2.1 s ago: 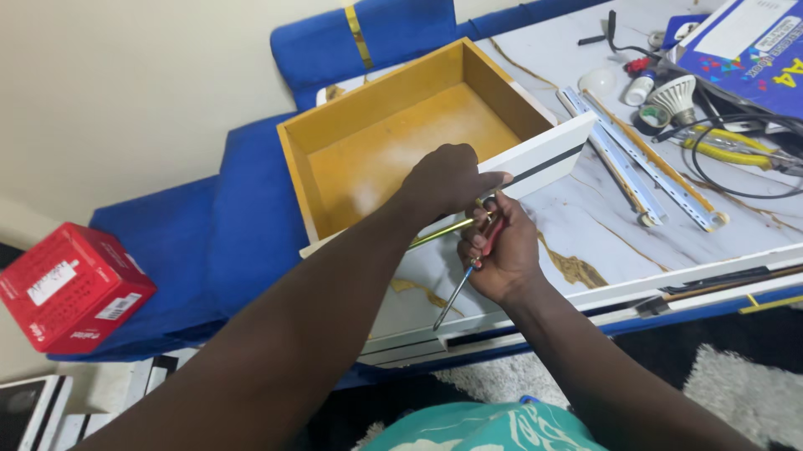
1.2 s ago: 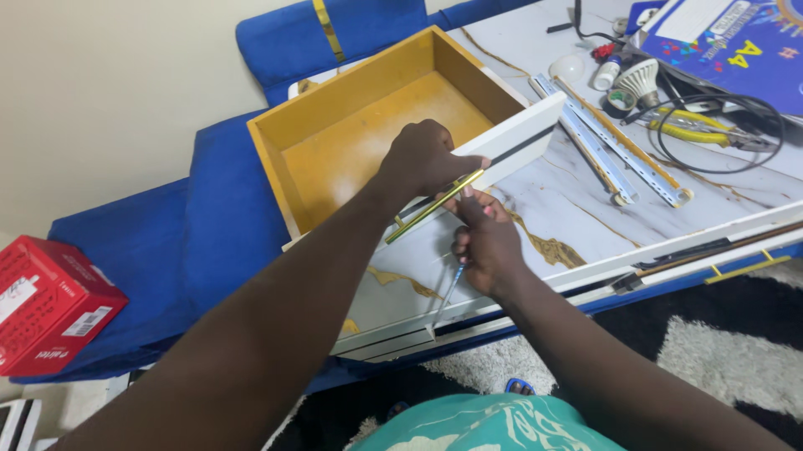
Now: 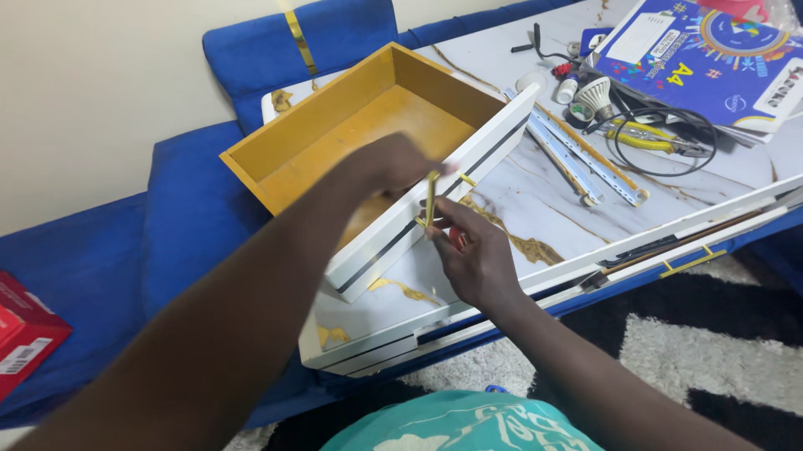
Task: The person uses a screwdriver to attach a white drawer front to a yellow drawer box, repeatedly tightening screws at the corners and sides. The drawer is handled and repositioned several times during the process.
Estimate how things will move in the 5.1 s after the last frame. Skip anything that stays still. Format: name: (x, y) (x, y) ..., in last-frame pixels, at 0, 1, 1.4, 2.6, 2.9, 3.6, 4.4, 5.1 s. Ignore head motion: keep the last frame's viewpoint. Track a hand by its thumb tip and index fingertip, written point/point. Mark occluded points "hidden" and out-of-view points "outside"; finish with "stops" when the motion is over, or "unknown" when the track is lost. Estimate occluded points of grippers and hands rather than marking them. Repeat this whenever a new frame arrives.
yellow wooden drawer with white front: (376, 153) (377, 147) (383, 144) (374, 146) (374, 149) (384, 148) (388, 141) (388, 141)
red-handled screwdriver: (457, 241) (440, 291) (455, 285) (483, 276) (455, 289) (513, 244) (461, 270) (464, 282)
gold bar drawer handle: (430, 204) (411, 245) (416, 245) (429, 223) (449, 197) (459, 197) (460, 190) (465, 186)
left hand: (447, 175)/(406, 190) (424, 215)/(400, 214) (420, 221)/(400, 213) (425, 193)/(405, 215) (428, 197)/(408, 205) (459, 181)/(456, 167) (433, 207)/(410, 209) (437, 202)/(411, 190)
right hand: (425, 232)/(429, 203) (431, 222)/(424, 232) (425, 225)/(426, 231) (421, 224)/(440, 232) (429, 217)/(421, 231) (489, 181)/(480, 189) (438, 209)/(433, 221) (440, 227)/(439, 223)

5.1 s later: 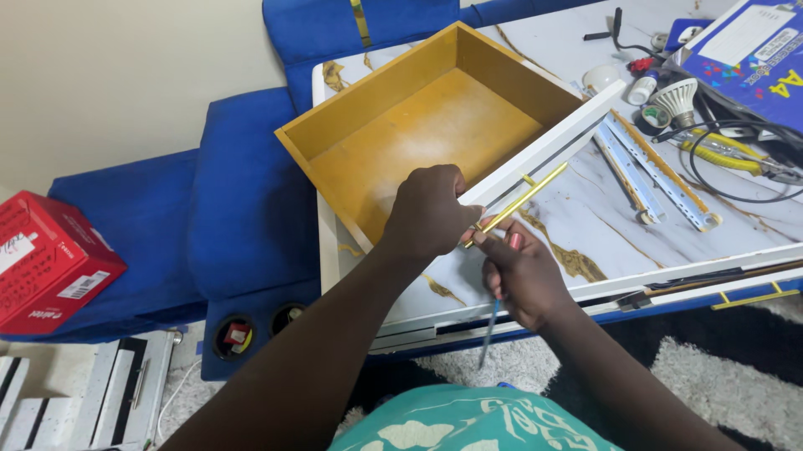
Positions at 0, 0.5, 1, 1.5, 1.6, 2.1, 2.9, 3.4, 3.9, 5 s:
yellow wooden drawer with white front: (439, 140) (443, 139) (413, 125) (438, 82) (445, 78) (447, 77) (486, 68) (487, 63) (486, 60) (463, 69)
red-handled screwdriver: (497, 301) (600, 234) (561, 206) (571, 172) (546, 138) (432, 125) (441, 126) (418, 126) stops
gold bar drawer handle: (517, 204) (506, 219) (478, 212) (454, 208) (454, 207) hidden hidden hidden hidden hidden
left hand: (482, 213)/(456, 195) (426, 235)/(472, 295) (390, 210)/(410, 206) (375, 203)/(385, 177) (369, 201)/(378, 175) (354, 202)/(360, 182) (360, 178)/(365, 141) (358, 176)/(363, 144) (361, 177)/(366, 145) (360, 189)/(367, 162)
right hand: (481, 239)/(479, 233) (574, 132)/(576, 174) (521, 141)/(519, 162) (552, 102)/(540, 109) (561, 63)/(551, 65) (445, 62)/(445, 54) (443, 99)/(450, 91) (413, 115)/(412, 94) (403, 123)/(408, 95) (425, 31)/(421, 68)

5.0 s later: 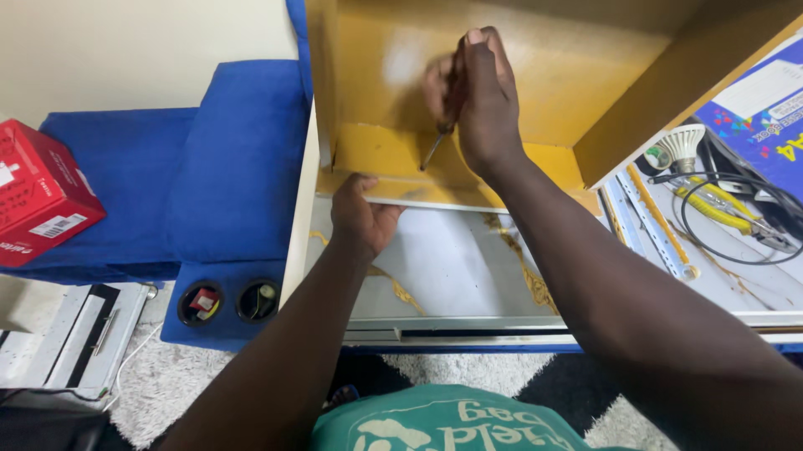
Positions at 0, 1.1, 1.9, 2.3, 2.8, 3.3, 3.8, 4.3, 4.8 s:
yellow wooden drawer with white front: (502, 81) (516, 77) (479, 72) (466, 87) (439, 120) (453, 128) (463, 133) (465, 131) (467, 138)
red-handled screwdriver: (447, 125) (437, 127) (443, 101) (425, 97) (542, 178) (469, 279) (471, 272) (480, 278) (479, 264)
gold bar drawer handle: hidden hidden (451, 200) (457, 202) (477, 201) (494, 201) (507, 210) (507, 196) (480, 203)
left hand: (372, 181)/(383, 155) (380, 173)/(389, 148) (374, 165)/(389, 162) (380, 162)/(391, 167) (381, 172)/(396, 178) (405, 173)/(404, 185) (455, 213)/(440, 198) (457, 202)/(445, 192) (455, 206)/(444, 188)
right hand: (480, 34)/(466, 71) (445, 38)/(444, 88) outside/(459, 31) (432, 11)/(410, 38) (536, 91)/(532, 111) (454, 210)/(459, 221) (475, 211)/(471, 211) (469, 216)/(474, 214) (458, 227)/(461, 219)

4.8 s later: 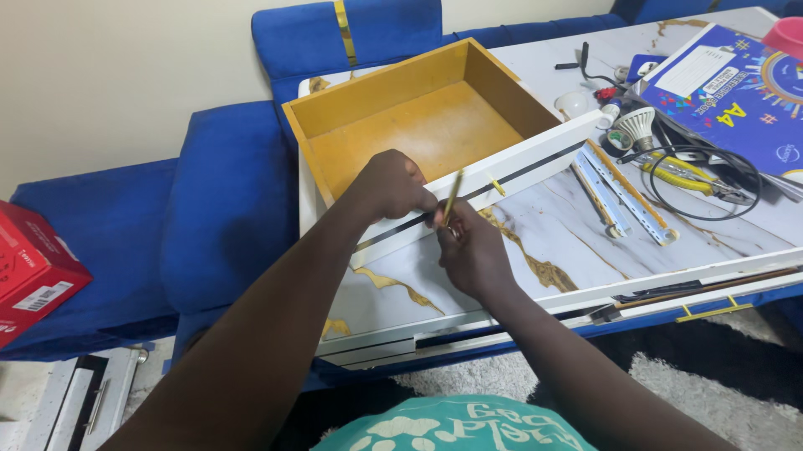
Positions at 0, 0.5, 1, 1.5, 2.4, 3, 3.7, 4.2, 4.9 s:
yellow wooden drawer with white front: (429, 144) (433, 141) (436, 139) (426, 140) (415, 150) (414, 144) (417, 141) (411, 113) (436, 107)
red-handled screwdriver: (462, 257) (456, 283) (458, 277) (503, 299) (474, 166) (554, 211) (525, 231) (550, 162) (407, 155)
gold bar drawer handle: (452, 200) (476, 205) (466, 220) (450, 226) (454, 227) (440, 228) (451, 200) (448, 227) (456, 234)
left hand: (430, 207)/(417, 194) (425, 207)/(414, 192) (425, 206)/(416, 191) (430, 225)/(416, 245) (392, 216)/(421, 231) (371, 185)/(395, 202) (383, 185)/(397, 197) (383, 211)/(391, 206) (392, 233)/(393, 208)
right hand: (436, 226)/(437, 219) (438, 219)/(445, 219) (444, 211)/(436, 215) (480, 230)/(472, 235) (434, 194)/(445, 185) (483, 196)/(492, 206) (474, 183)/(493, 175) (498, 106)/(507, 127) (392, 67)/(405, 92)

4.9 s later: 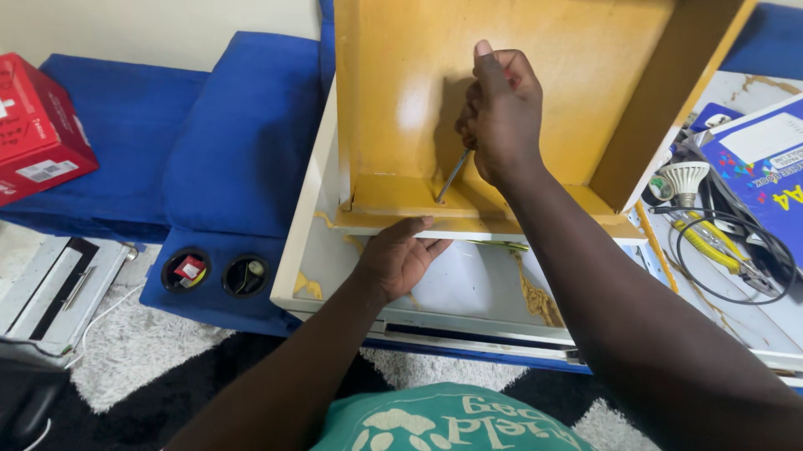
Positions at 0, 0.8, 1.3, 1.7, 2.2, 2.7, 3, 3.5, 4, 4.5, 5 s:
yellow wooden drawer with white front: (514, 106) (530, 121) (531, 116) (534, 111) (533, 109) (516, 108) (514, 106) (512, 103) (508, 106) (482, 135) (485, 142)
red-handled screwdriver: (469, 148) (473, 166) (467, 163) (473, 160) (472, 159) (461, 164) (460, 157) (459, 158) (548, 245) (535, 235) (526, 325)
gold bar drawer handle: (489, 243) hidden hidden hidden hidden hidden hidden (494, 246) (483, 248) (505, 252) (518, 240)
left hand: (426, 223)/(430, 197) (431, 231)/(436, 195) (432, 228)/(437, 195) (434, 227)/(437, 196) (432, 224)/(436, 195) (430, 223)/(436, 194) (428, 220)/(439, 194) (432, 219)/(440, 193) (429, 209)/(437, 201) (434, 176)/(442, 187) (434, 215)/(445, 214)
right hand: (488, 49)/(490, 80) (503, 71)/(492, 101) (505, 77)/(473, 108) (499, 84)/(486, 109) (510, 77)/(488, 109) (480, 72)/(477, 96) (506, 79)/(475, 109) (503, 64)/(463, 105) (500, 202)/(496, 200) (496, 206)/(504, 184) (507, 237)/(495, 252)

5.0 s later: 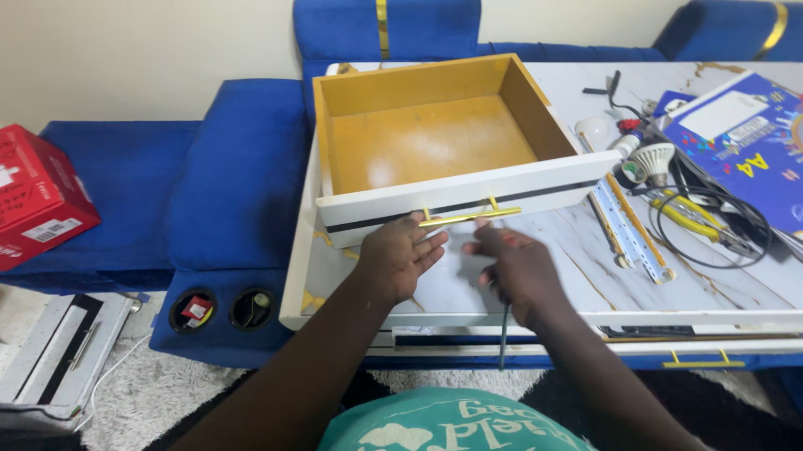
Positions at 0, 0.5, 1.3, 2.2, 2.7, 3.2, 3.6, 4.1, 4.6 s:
yellow wooden drawer with white front: (445, 144) (445, 144) (466, 142) (467, 145) (458, 130) (467, 101) (494, 101) (475, 113) (478, 111)
red-handled screwdriver: (507, 304) (460, 243) (438, 283) (492, 290) (521, 263) (478, 256) (499, 243) (447, 154) (434, 149)
gold bar drawer handle: (469, 217) (430, 208) (430, 219) (396, 223) stops
left hand: (413, 216)/(424, 215) (428, 241)/(433, 250) (440, 206)/(434, 195) (375, 93)/(361, 69) (343, 71)/(325, 63) (342, 12)/(323, 6) (338, 32)/(314, 4) (340, 37)/(301, 9) (345, 28)/(313, 20)
right hand: (478, 226)/(472, 243) (427, 235)/(432, 206) (439, 225)/(453, 222) (485, 225)/(471, 232) (526, 185)/(506, 196) (471, 203)/(470, 206) (488, 182)/(483, 195) (480, 97)/(479, 98) (422, 123)/(432, 121)

